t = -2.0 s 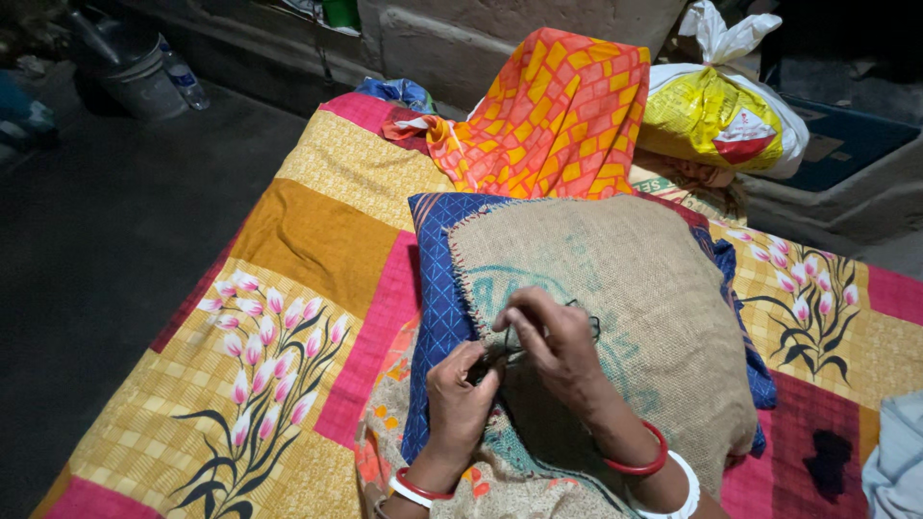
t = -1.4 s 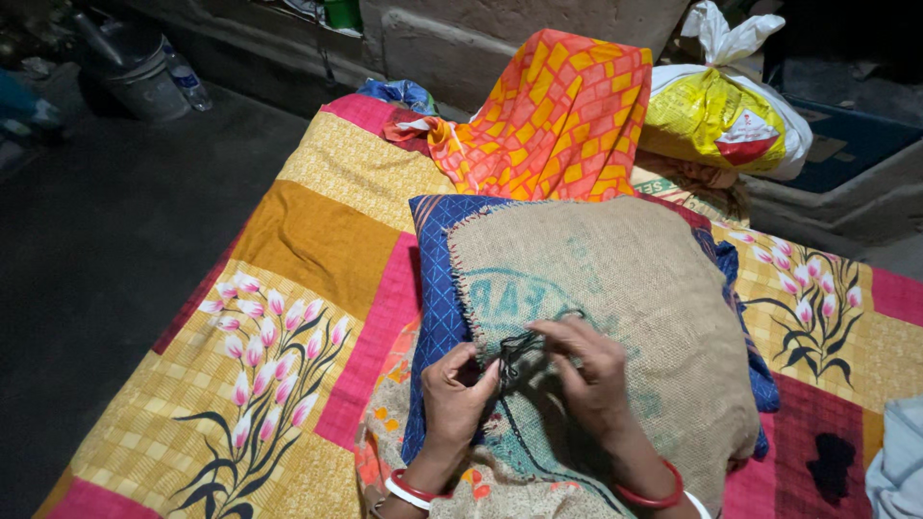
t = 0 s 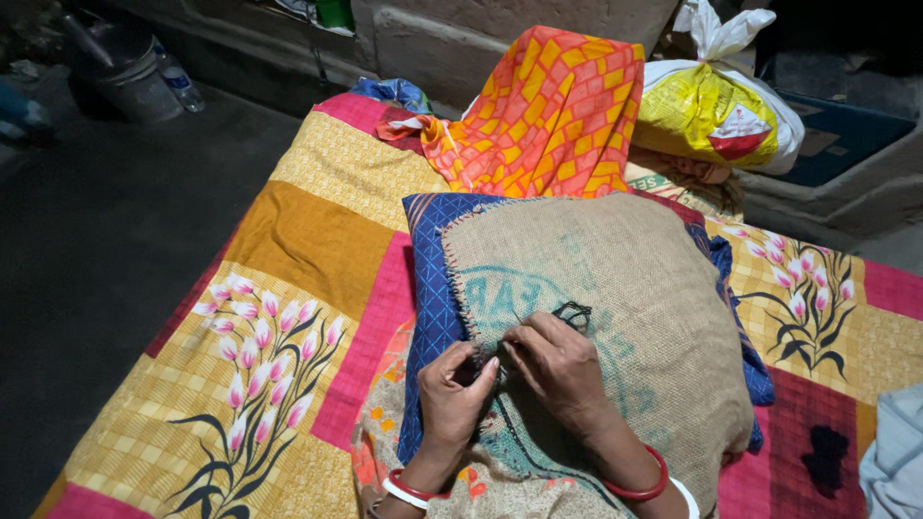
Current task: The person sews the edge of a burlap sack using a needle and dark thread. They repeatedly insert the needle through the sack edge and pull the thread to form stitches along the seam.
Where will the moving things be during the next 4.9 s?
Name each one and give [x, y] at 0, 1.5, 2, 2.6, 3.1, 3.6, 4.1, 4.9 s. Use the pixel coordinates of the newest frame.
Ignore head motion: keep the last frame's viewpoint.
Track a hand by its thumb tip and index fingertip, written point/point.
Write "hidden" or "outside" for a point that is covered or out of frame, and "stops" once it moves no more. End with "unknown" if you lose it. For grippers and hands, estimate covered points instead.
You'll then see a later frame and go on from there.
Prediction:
needle with black thread: [565, 316] [571, 316] [578, 314] [569, 335] stops
left hand: [494, 362]/[483, 352] [495, 364]/[492, 348] [497, 363]/[494, 343] [479, 339]/[489, 345] stops
right hand: [508, 346]/[510, 335] [505, 344]/[507, 332] [503, 325]/[510, 316] [519, 368]/[505, 358] [506, 365]/[499, 365] [501, 364]/[496, 365] stops

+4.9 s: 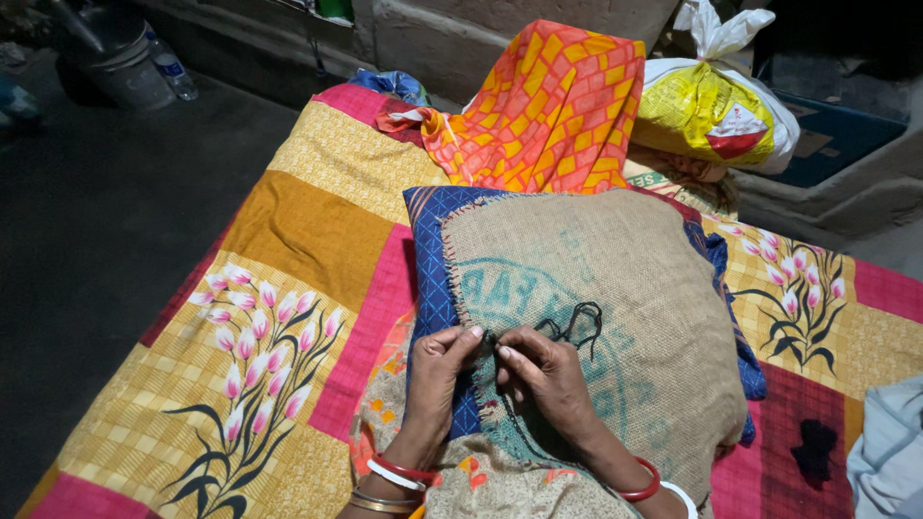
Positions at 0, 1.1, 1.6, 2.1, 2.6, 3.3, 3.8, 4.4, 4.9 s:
needle with black thread: [571, 326] [581, 314] [584, 318] [562, 305] [535, 305] [573, 306] [549, 299] [576, 294] [571, 305]
left hand: [478, 332]/[487, 343] [480, 336]/[489, 341] [488, 343]/[490, 340] [492, 345]/[487, 347] [490, 348]/[489, 344] [490, 350]/[491, 344] [490, 350]/[487, 342] [491, 347]/[487, 347] [476, 338]/[479, 364]
right hand: [503, 352]/[497, 352] [501, 356]/[509, 343] [492, 327]/[496, 320] [684, 256]/[699, 240] [509, 337]/[512, 329] [524, 335]/[519, 316] [542, 313]/[542, 307] [605, 282]/[609, 282] [613, 301]/[621, 262]

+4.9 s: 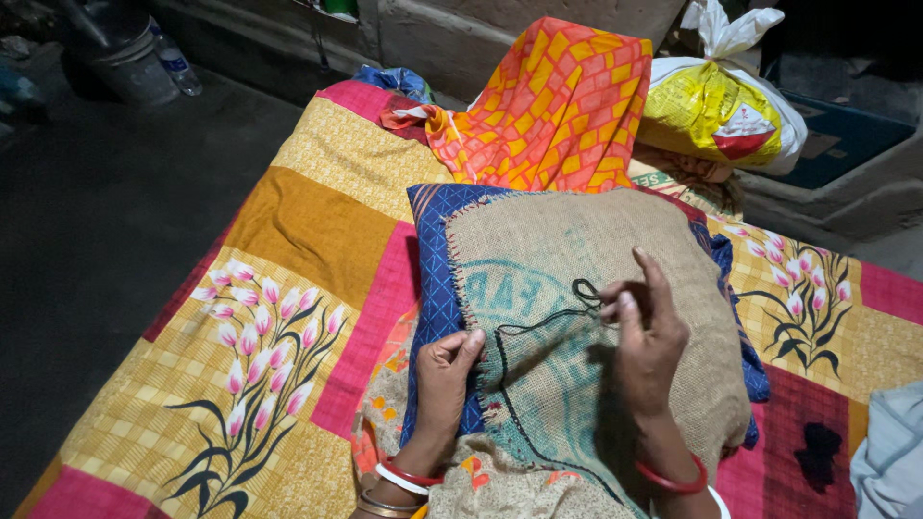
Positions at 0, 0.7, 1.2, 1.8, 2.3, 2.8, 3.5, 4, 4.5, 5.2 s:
needle with black thread: [577, 303] [582, 311] [582, 311] [581, 309] [580, 312] [580, 312] [581, 313] [582, 312] [589, 312] [528, 338]
left hand: [481, 333]/[484, 359] [482, 336]/[490, 350] [481, 334]/[491, 347] [479, 333]/[487, 339] [480, 333]/[488, 337] [483, 335]/[487, 343] [482, 335]/[488, 346] [483, 335]/[488, 343] [486, 339]/[489, 343] [502, 350]/[487, 334]
right hand: [620, 299]/[629, 260] [509, 363]/[502, 356] [508, 360]/[499, 353] [505, 351]/[498, 350] [502, 350]/[497, 350] [501, 348]/[495, 350] [497, 349]/[493, 350] [498, 351]/[497, 346] [504, 342]/[510, 318] [587, 307]/[582, 296]

